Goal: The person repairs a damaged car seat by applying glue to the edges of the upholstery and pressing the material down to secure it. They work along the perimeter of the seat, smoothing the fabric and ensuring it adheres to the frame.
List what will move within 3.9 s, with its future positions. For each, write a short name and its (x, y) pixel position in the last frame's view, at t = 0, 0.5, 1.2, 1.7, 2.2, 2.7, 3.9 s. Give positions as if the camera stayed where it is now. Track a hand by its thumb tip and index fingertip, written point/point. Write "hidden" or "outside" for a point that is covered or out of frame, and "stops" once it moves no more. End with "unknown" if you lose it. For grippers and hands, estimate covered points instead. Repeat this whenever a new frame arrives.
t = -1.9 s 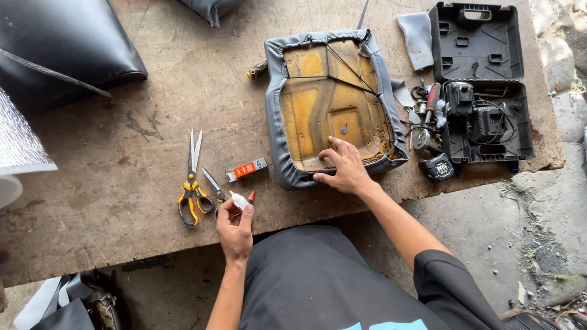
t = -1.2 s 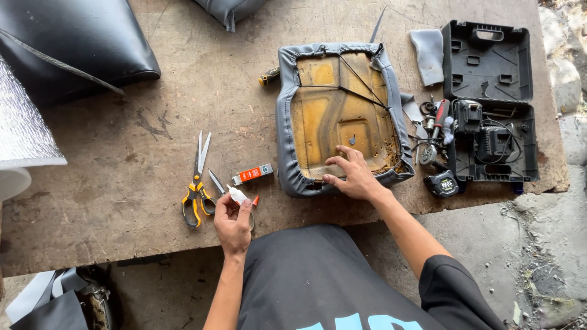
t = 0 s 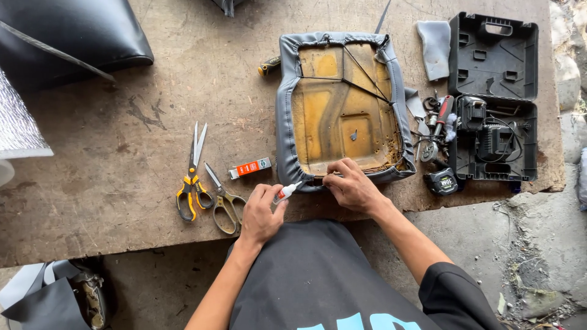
small white glue bottle: (286, 192) (306, 188) (312, 185) (314, 183) (314, 184) (314, 183) (259, 183)
left hand: (286, 201)/(282, 187) (300, 198)/(301, 186) (305, 191)/(307, 183) (306, 190)/(308, 182) (307, 190)/(309, 182) (306, 189)/(308, 182) (261, 191)/(255, 181)
right hand: (328, 185)/(324, 183) (330, 182)/(326, 184) (330, 181)/(327, 182) (329, 180)/(328, 182) (329, 181)/(328, 183) (329, 181)/(328, 183) (321, 181)/(336, 156)

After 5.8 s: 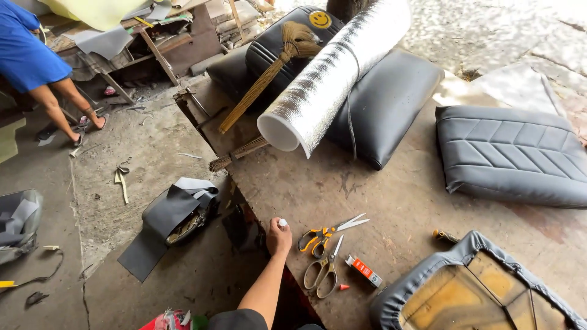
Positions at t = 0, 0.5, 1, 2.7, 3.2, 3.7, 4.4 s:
gray upholstered car seat with yellow base: hidden hidden (485, 319) outside outside outside outside
left hand: (286, 225)/(281, 220) (285, 226)/(281, 218) (289, 263)/(286, 250) unknown

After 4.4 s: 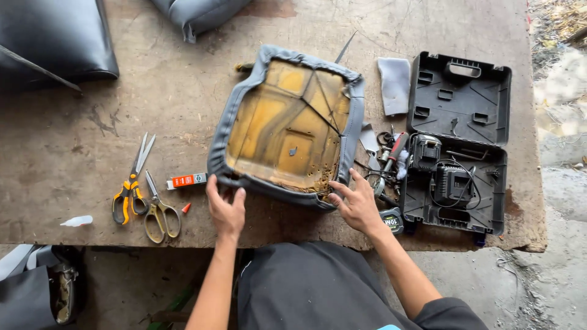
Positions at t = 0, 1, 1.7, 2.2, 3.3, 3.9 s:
gray upholstered car seat with yellow base: (289, 126) (280, 123) (279, 121) (280, 122) (278, 123) (279, 117)
left hand: (241, 190)/(212, 177) (271, 212)/(267, 211) (274, 207)/(267, 214) (273, 211)/(268, 211) (282, 214)/(276, 211) (282, 210)/(279, 206)
right hand: (330, 196)/(331, 183) (281, 214)/(281, 203) (281, 211)/(278, 205) (277, 211)/(280, 196) (286, 208)/(283, 189) (283, 207)/(286, 187)

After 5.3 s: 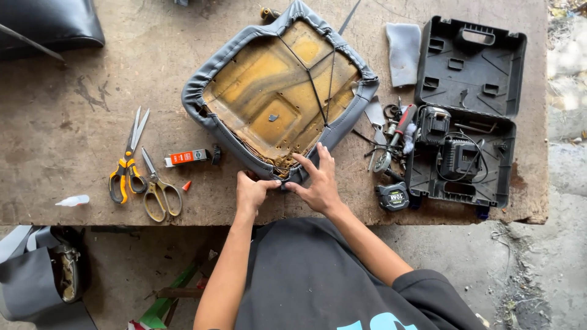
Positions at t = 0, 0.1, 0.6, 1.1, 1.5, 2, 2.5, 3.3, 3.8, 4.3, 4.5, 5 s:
gray upholstered car seat with yellow base: (281, 93) (281, 92) (284, 94) (283, 90) (280, 89) (275, 89) (277, 87) (274, 87) (276, 87) (276, 87) (275, 87) (270, 87)
left hand: (277, 183)/(255, 175) (276, 183)/(255, 175) (275, 191)/(272, 189) (285, 189)/(282, 184) (284, 187)/(284, 183) (272, 185)/(278, 182) (275, 183)/(272, 179) (276, 181)/(271, 175) (274, 180)/(269, 177) (281, 187)/(274, 184) (283, 188)/(277, 181) (276, 181)/(278, 180)
right hand: (284, 186)/(293, 154) (281, 185)/(288, 153) (284, 185)/(285, 177) (286, 187)/(281, 179) (287, 190)/(279, 180) (281, 187)/(278, 179) (275, 187)/(286, 193) (278, 188)/(280, 187) (279, 187)/(298, 175) (281, 188)/(298, 175) (283, 194)/(297, 173) (282, 182)/(277, 165)

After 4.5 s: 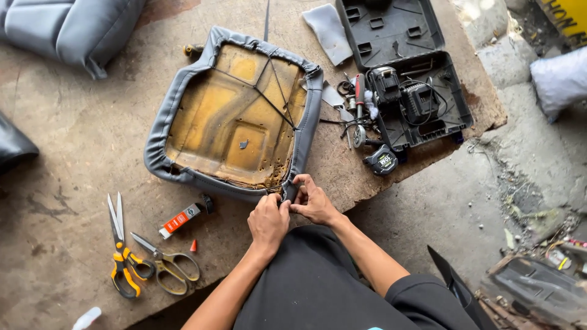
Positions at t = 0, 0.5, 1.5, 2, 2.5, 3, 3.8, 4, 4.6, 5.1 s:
left hand: (288, 203)/(280, 199) (280, 200)/(280, 198) (277, 202)/(252, 196) (278, 202)/(255, 196) (278, 203)/(273, 207) (281, 202)/(280, 202) stops
right hand: (290, 208)/(294, 183) (286, 198)/(274, 185) (283, 201)/(275, 193) (283, 201)/(280, 195) (284, 203)/(282, 194) (286, 201)/(276, 196) (290, 196)/(284, 200) (290, 195)/(287, 202) (293, 196)/(281, 193) (291, 198)/(281, 196)

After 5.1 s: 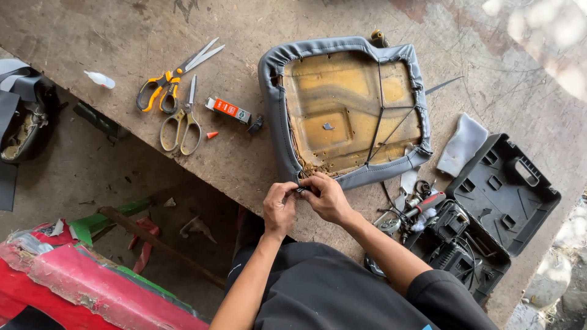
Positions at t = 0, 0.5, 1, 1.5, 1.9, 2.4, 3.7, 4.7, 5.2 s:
gray upholstered car seat with yellow base: (345, 110) (343, 113) (343, 113) (347, 111) (343, 106) (345, 103) (377, 122) (363, 162) (366, 167)
left hand: (300, 190)/(298, 186) (296, 193)/(281, 180) (293, 193)/(282, 178) (269, 178)/(262, 170) (182, 137)/(180, 135) (263, 168)/(269, 151) (321, 200)/(367, 174) (326, 243)/(328, 246) (328, 244)/(332, 251)
right hand: (303, 193)/(299, 184) (297, 195)/(299, 186) (295, 189)/(300, 184) (294, 186)/(300, 182) (293, 185)/(299, 182) (296, 186)/(302, 183) (379, 227)/(398, 220) (319, 241)/(334, 243) (321, 242)/(335, 241)

